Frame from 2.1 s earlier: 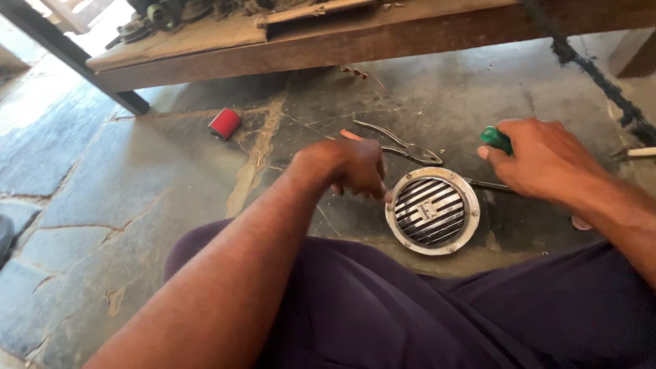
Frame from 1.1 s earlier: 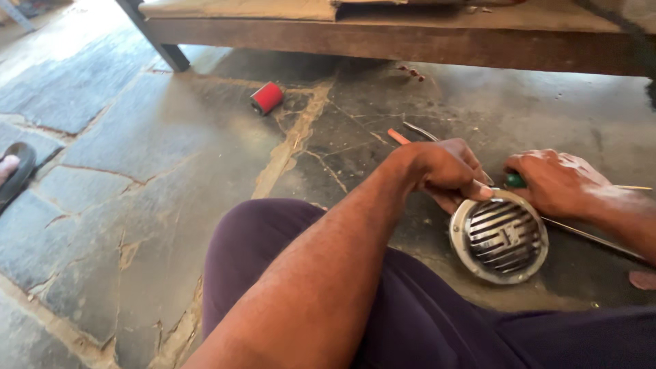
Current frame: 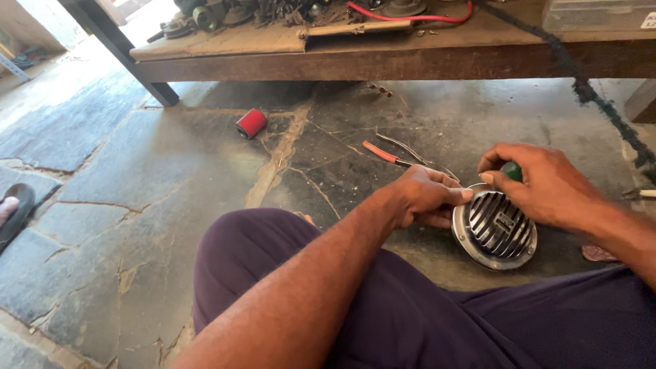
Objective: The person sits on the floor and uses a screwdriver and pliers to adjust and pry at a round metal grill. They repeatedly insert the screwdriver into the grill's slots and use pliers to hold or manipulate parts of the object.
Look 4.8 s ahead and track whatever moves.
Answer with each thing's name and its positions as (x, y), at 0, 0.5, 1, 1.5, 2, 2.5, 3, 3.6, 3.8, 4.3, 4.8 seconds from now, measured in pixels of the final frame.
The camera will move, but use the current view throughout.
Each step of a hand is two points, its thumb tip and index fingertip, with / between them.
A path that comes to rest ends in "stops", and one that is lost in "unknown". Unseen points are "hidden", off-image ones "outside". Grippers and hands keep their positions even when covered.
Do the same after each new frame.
green-handled screwdriver: (512, 172) (509, 175) (521, 168) (563, 155) (526, 163) (525, 168) (537, 168) (539, 168) (538, 168) (536, 165) (527, 170)
left hand: (471, 193)/(464, 195) (474, 187)/(467, 175) (475, 171)/(471, 170) (442, 173)/(446, 180) (450, 171)/(456, 179) (450, 167)/(456, 176) (460, 195)/(463, 196) (458, 198)/(464, 198) (457, 199)/(464, 198) (478, 205)/(465, 201) (473, 205)/(463, 201)
right hand: (483, 180)/(488, 171) (476, 179)/(481, 170) (488, 168)/(482, 162) (531, 152)/(545, 155) (529, 163)/(540, 143) (527, 165)/(542, 145) (542, 160)/(554, 142) (546, 159)/(559, 142) (545, 161)/(559, 143) (546, 158)/(564, 137) (534, 165)/(551, 148)

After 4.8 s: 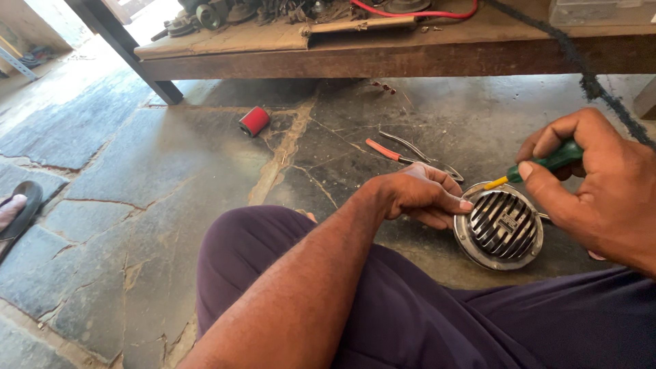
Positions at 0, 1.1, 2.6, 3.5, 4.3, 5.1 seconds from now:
right hand: (529, 166)/(547, 149) (506, 173)/(529, 154) (518, 167)/(539, 140) (525, 181)/(558, 173) (514, 174)/(523, 153) (512, 174)/(526, 149)

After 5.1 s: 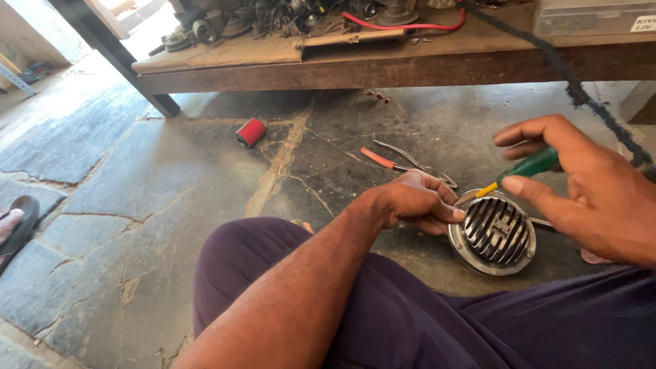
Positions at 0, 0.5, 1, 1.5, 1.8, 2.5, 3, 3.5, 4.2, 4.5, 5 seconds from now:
round chrome horn with slotted grill: (493, 232) (492, 233) (488, 235) (488, 228) (490, 227) (466, 183) (460, 181) (467, 193) (464, 196) (467, 207) (464, 202)
green-handled screwdriver: (514, 174) (512, 177) (505, 181) (509, 194) (517, 177) (475, 126) (465, 145) (576, 149) (637, 126) (540, 146) (435, 145)
left hand: (463, 216)/(455, 207) (460, 217)/(454, 210) (458, 218)/(451, 209) (458, 213)/(452, 206) (458, 215)/(452, 208) (443, 163)/(442, 159) (442, 166)/(439, 166) (446, 181)/(426, 167) (432, 171)/(442, 168) (435, 177)/(444, 175) (404, 169)/(398, 158)
right hand: (498, 180)/(511, 155) (503, 181)/(503, 151) (489, 191)/(511, 160) (504, 201)/(530, 173) (511, 183)/(518, 149) (463, 131)/(479, 114) (452, 149)/(472, 130) (569, 137)/(607, 112) (611, 126)/(632, 98) (516, 153)/(522, 142) (424, 160)/(412, 149)

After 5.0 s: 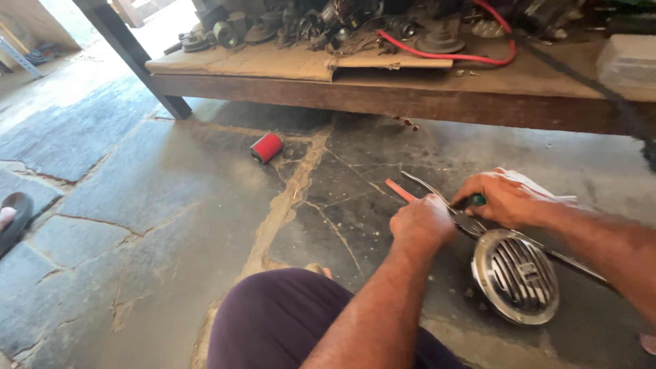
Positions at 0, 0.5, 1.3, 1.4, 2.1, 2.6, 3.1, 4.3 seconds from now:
round chrome horn with slotted grill: (516, 277) (516, 277) (545, 323) (560, 335) (519, 296) (518, 293) (514, 298) (518, 301)
green-handled screwdriver: (478, 201) (490, 205) (634, 279) (622, 282) (625, 276) (632, 267) (602, 271) (586, 273)
left hand: (444, 227)/(435, 210) (452, 234)/(442, 218) (550, 286)/(549, 254) (575, 291)/(577, 261) (482, 242)/(481, 244) (485, 244)/(488, 246) (480, 250)/(484, 251) (481, 248)/(485, 258)
right hand: (463, 215)/(451, 201) (487, 215)/(481, 199) (571, 260)/(573, 247) (558, 265)/(565, 256) (617, 232)/(596, 231) (631, 258)/outside (598, 267)/(641, 253) (583, 270)/(619, 253)

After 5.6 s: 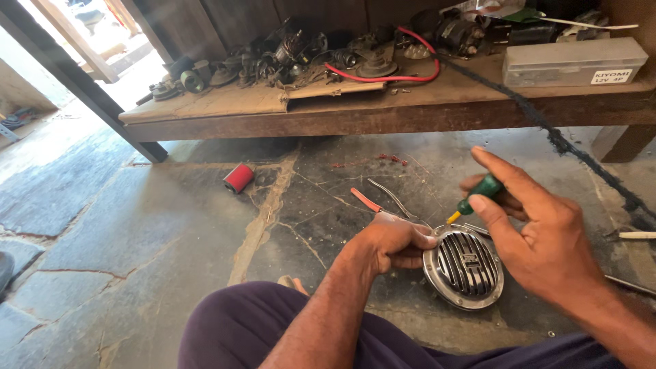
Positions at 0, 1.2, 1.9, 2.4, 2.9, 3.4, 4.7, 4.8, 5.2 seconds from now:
green-handled screwdriver: (470, 202) (486, 211) (486, 214) (487, 214) (487, 214) (483, 215) (545, 196) (556, 187) (488, 240)
left hand: (434, 240)/(436, 235) (434, 245)/(433, 234) (433, 249)/(433, 235) (433, 251)/(434, 237) (433, 251)/(434, 237) (434, 249)/(436, 237) (422, 237)/(421, 235) (396, 220)/(398, 216) (412, 217)/(404, 216)
right hand: (472, 203)/(475, 150) (464, 213)/(486, 193) (462, 210)/(471, 185) (485, 226)/(513, 212) (465, 217)/(489, 194) (465, 212)/(473, 186) (528, 181)/(546, 164) (536, 184)/(541, 169) (463, 244)/(477, 240)

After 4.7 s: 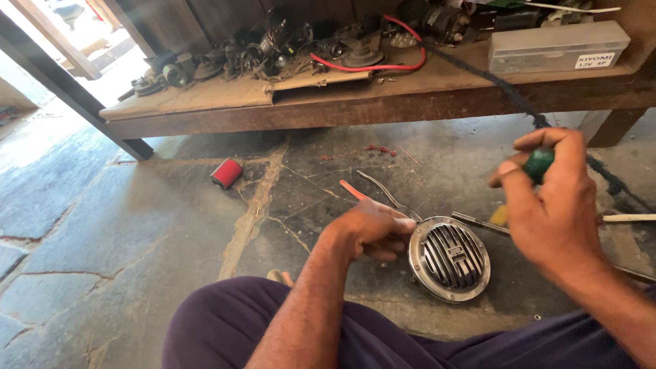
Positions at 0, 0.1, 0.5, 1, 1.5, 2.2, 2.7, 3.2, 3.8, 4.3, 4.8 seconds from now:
round chrome horn with slotted grill: (450, 258) (449, 259) (449, 259) (448, 267) (449, 266) (448, 269) (431, 252) (458, 254) (467, 265) (461, 263) (447, 261)
green-handled screwdriver: (527, 179) (538, 170) (474, 226) (467, 230) (442, 172) (435, 175) (541, 194) (504, 218) (512, 235) (543, 262) (515, 255)
left hand: (409, 225)/(409, 223) (384, 209)/(386, 205) (399, 205)/(392, 205) (436, 226)/(434, 234) (431, 227)/(425, 240) (435, 225)/(423, 240) (429, 220)/(418, 213) (481, 263)/(459, 222) (483, 276)/(464, 236) (473, 259)/(451, 239) (458, 244)/(437, 235)
right hand: (510, 165)/(527, 147) (518, 167)/(524, 153) (449, 230)/(464, 226) (442, 240)/(436, 222) (429, 179)/(422, 167) (446, 184)/(435, 175) (512, 199)/(514, 183) (469, 231)/(478, 220) (469, 254)/(474, 257) (493, 253)/(467, 234) (483, 277)/(460, 225)

